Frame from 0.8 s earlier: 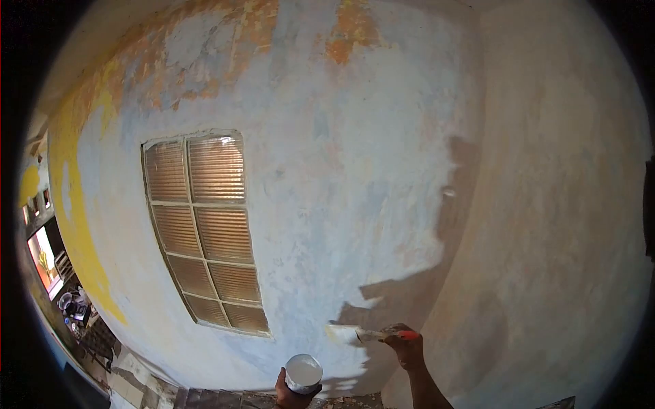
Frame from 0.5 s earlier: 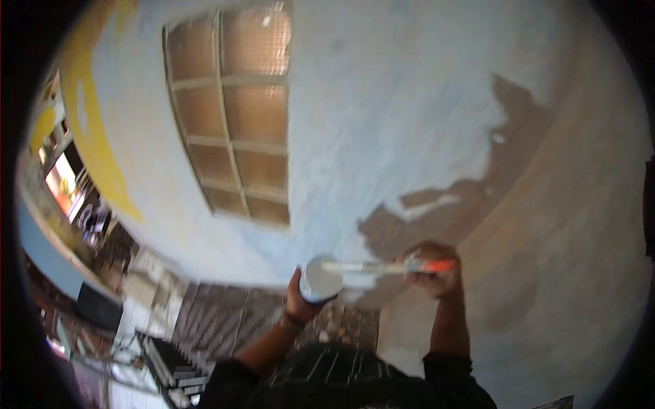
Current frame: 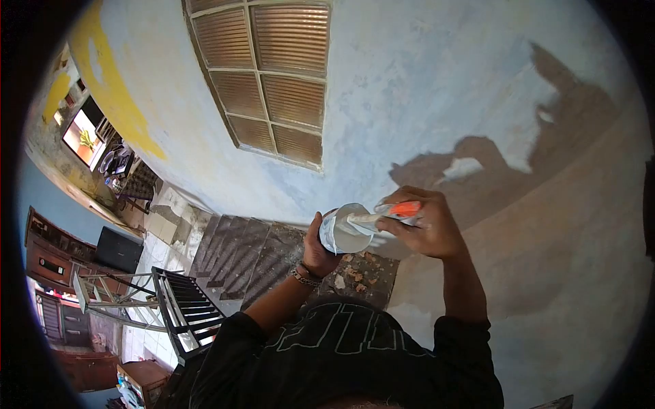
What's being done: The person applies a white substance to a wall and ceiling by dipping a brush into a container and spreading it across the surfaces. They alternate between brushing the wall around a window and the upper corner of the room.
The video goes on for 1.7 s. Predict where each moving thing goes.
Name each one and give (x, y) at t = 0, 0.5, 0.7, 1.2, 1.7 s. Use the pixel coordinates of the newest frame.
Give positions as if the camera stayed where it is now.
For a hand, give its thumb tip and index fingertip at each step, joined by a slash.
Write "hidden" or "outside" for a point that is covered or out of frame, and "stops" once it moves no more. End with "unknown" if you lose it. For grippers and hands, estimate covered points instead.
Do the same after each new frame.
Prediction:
small paint container: (346, 229) (342, 225) (342, 222) (340, 217) (339, 213)
paintbrush with orange-tipped handle: (379, 216) (392, 201) (400, 200) (392, 231) (404, 236)
left hand: (317, 212)/(346, 209) (310, 212)/(338, 205) (312, 211)/(338, 204) (311, 207)/(341, 202) (311, 203)/(343, 195)
right hand: (381, 226)/(385, 210) (403, 193)/(408, 191) (418, 193)/(420, 190) (406, 251)/(410, 232) (420, 265)/(426, 240)

